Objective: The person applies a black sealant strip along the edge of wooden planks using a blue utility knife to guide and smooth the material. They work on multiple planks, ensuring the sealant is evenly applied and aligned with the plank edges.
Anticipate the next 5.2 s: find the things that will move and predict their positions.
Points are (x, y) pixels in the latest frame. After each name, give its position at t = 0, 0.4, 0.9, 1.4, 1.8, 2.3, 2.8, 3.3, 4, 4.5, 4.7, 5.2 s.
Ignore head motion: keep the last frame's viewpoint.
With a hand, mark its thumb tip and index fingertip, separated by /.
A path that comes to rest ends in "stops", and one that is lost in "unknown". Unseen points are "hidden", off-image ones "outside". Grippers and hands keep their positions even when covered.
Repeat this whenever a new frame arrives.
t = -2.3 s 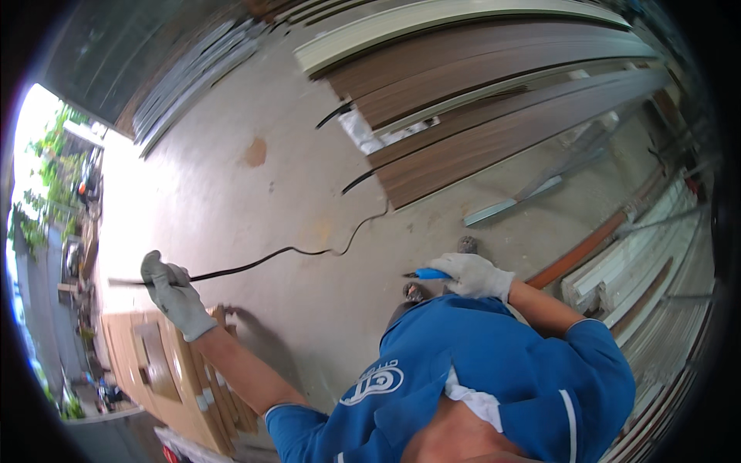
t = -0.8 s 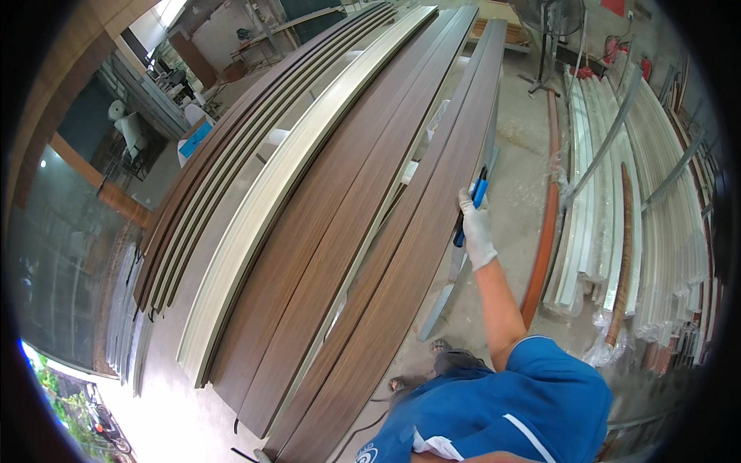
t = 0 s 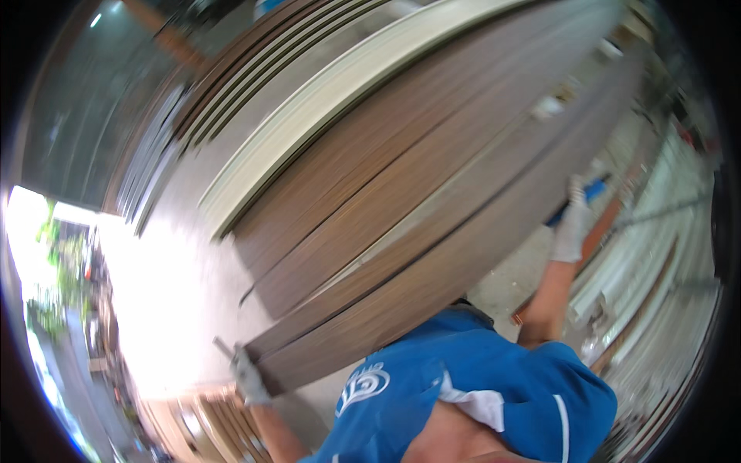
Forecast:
black rubber sealant strip: (222, 346) (259, 356) (212, 256) (211, 251) (211, 248) (229, 280) (212, 294) (210, 298) hidden hidden hidden hidden
blue utility knife: (588, 193) (596, 190) (597, 179) (586, 183) (590, 179) (589, 177) (552, 83) (521, 30) (532, 40) (570, 52) (603, 75) (623, 133)
long brown wood-grain plank: (475, 237) (471, 252) (482, 242) (511, 208) (510, 211) (510, 211) (510, 211) (510, 211) (510, 211) (510, 211) (510, 211) hidden
long brown wood-grain plank: (376, 139) (376, 139) (376, 139) (392, 105) (373, 115) (343, 117) (392, 69) (440, 38) (443, 100) (477, 85) (503, 101) (525, 149)
left hand: (235, 343)/(247, 354) (269, 347)/(284, 353) (224, 255)/(236, 255) (225, 243)/(238, 244) (225, 239)/(234, 240) (196, 230)/(210, 230) (152, 239)/(167, 237) (164, 242)/(175, 247) unknown
right hand: (576, 174)/(569, 169) (584, 176)/(582, 174) (583, 168)/(585, 168) (574, 172)/(576, 170) (578, 168)/(581, 172) (578, 169)/(582, 169) (550, 59)/(543, 60) (511, 14)/(506, 17) (521, 26)/(514, 33) (562, 37)/(553, 46) (593, 56)/(587, 65) (618, 117)/(611, 127)

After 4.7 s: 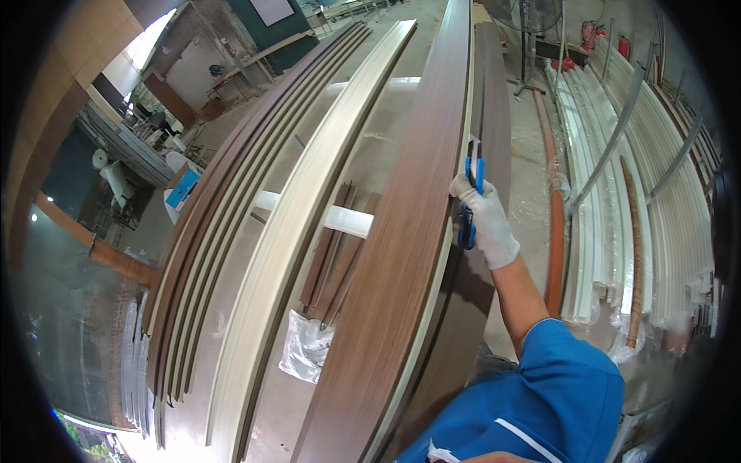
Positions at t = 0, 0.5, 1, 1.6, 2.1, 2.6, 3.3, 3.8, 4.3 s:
blue utility knife: (474, 189) (526, 216) (523, 213) (523, 171) (525, 166) (521, 150) (511, 153) (516, 154) (516, 158)
long brown wood-grain plank: (403, 237) (449, 262) (443, 264) (452, 265) (469, 264) (478, 297) (433, 294) (449, 282) (448, 259)
right hand: (454, 176)/(453, 191) (512, 205)/(510, 220) (511, 202)/(506, 214) (513, 161)/(505, 161) (512, 159)/(503, 157) (506, 148)/(496, 152) (493, 148)/(490, 153) (501, 151)/(496, 154) (504, 150)/(498, 153)

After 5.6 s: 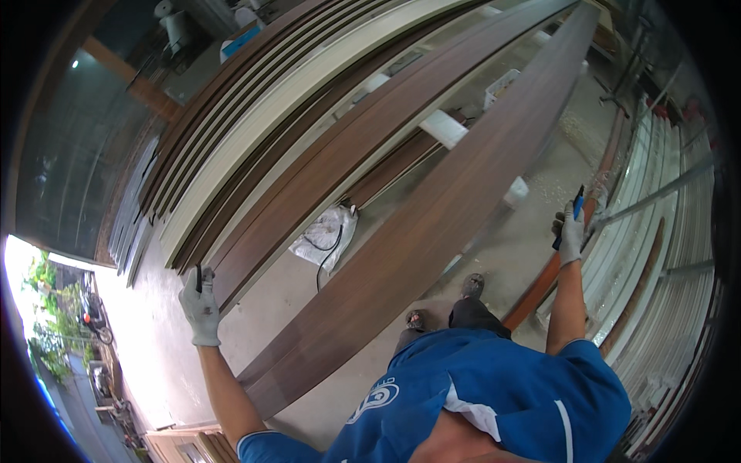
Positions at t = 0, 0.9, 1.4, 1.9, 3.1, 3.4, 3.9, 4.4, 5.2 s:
black rubber sealant strip: (199, 279) (194, 115) (121, 252) (217, 412) (236, 410) (227, 353) (352, 192) (549, 20) (600, 11)
blue utility knife: (577, 210) (592, 202) (588, 208) (561, 178) (574, 199) (573, 200) (568, 204) (608, 177) (636, 67)
left hand: (202, 274)/(204, 279) (226, 108)/(221, 102) (123, 256)/(121, 250) (164, 408)/(164, 404) (195, 408)/(194, 405) (183, 366)/(182, 360) (304, 140)/(307, 142) (547, 29)/(544, 33) (597, 17)/(594, 17)
right hand: (568, 202)/(568, 205) (597, 206)/(591, 203) (588, 206)/(587, 214) (561, 178)/(560, 185) (574, 201)/(581, 207) (574, 200)/(580, 205) (569, 211)/(567, 210) (612, 169)/(605, 168) (632, 67)/(631, 69)

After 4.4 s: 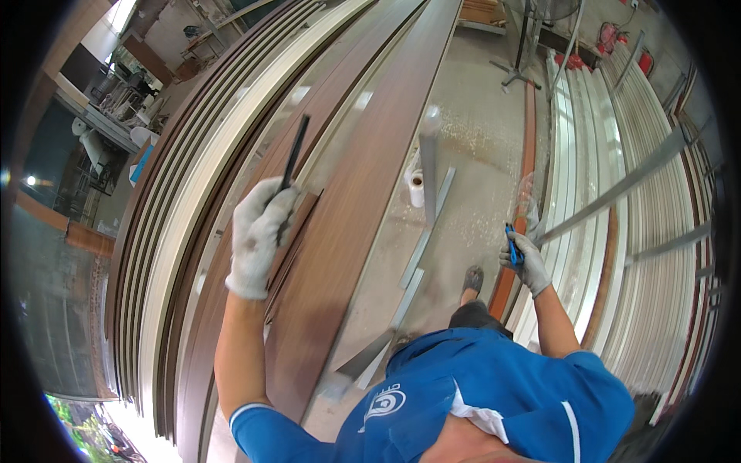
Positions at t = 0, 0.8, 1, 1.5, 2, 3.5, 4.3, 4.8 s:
black rubber sealant strip: (295, 153) outside outside (427, 22) (425, 11) outside stops
blue utility knife: (513, 248) (530, 54) (509, 3) outside outside outside stops
left hand: (287, 190)/(294, 188) (450, 13)/(447, 16) outside outside outside (464, 7)/outside (465, 4)/outside (463, 1)/outside
right hand: (515, 237)/(508, 233) (524, 58)/(523, 60) (501, 5)/(502, 0) outside outside outside outside outside/(444, 3)

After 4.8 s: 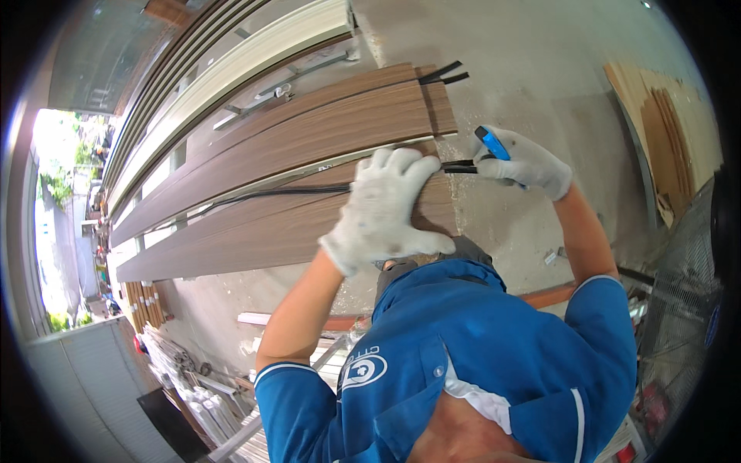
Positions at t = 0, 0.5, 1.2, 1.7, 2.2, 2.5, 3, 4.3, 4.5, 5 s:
black rubber sealant strip: (295, 190) (301, 186) (269, 206) (256, 213) (244, 219) (268, 213) (257, 213) (233, 226) (231, 230) (214, 233)
blue utility knife: (492, 144) (458, 112) (422, 146) (378, 170) (263, 206) (344, 179) (362, 173) (247, 198) (280, 188) (261, 206)
left hand: (437, 239)/(425, 163) (247, 203)/(245, 196) (208, 221)/(206, 221) (209, 222)/(208, 224) (208, 222)/(208, 225) (207, 224)/(207, 226) (207, 224)/(207, 231) (211, 228)/(209, 228) (209, 235)/(206, 233) (170, 243)/(172, 243)
right hand: (481, 173)/(475, 158) (462, 126)/(448, 110) (425, 158)/(419, 138) (382, 181)/(371, 165) (271, 210)/(268, 201) (348, 188)/(340, 174) (365, 184)/(353, 168) (247, 206)/(248, 196) (284, 199)/(275, 186) (266, 214)/(256, 201)

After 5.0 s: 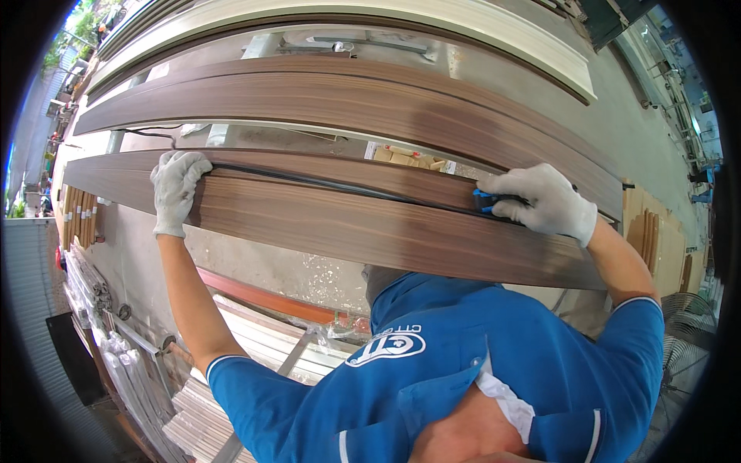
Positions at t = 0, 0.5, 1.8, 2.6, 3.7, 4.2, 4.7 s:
black rubber sealant strip: (289, 177) (271, 174) (258, 169) (249, 169) (325, 196) (323, 202) (314, 213)
blue utility knife: (492, 200) (415, 188) (431, 189) (291, 166) (532, 174) (572, 225) (537, 222)
left hand: (204, 160)/(202, 163) (206, 158)/(206, 164) (211, 157)/(205, 167) (212, 158)/(207, 167) (194, 157)/(191, 168) (183, 159)/(182, 163) (182, 161)/(181, 163)
right hand: (496, 213)/(483, 190) (420, 202)/(404, 178) (438, 202)/(419, 178) (291, 175)/(284, 162) (529, 192)/(516, 161) (572, 239)/(565, 213) (541, 233)/(532, 210)

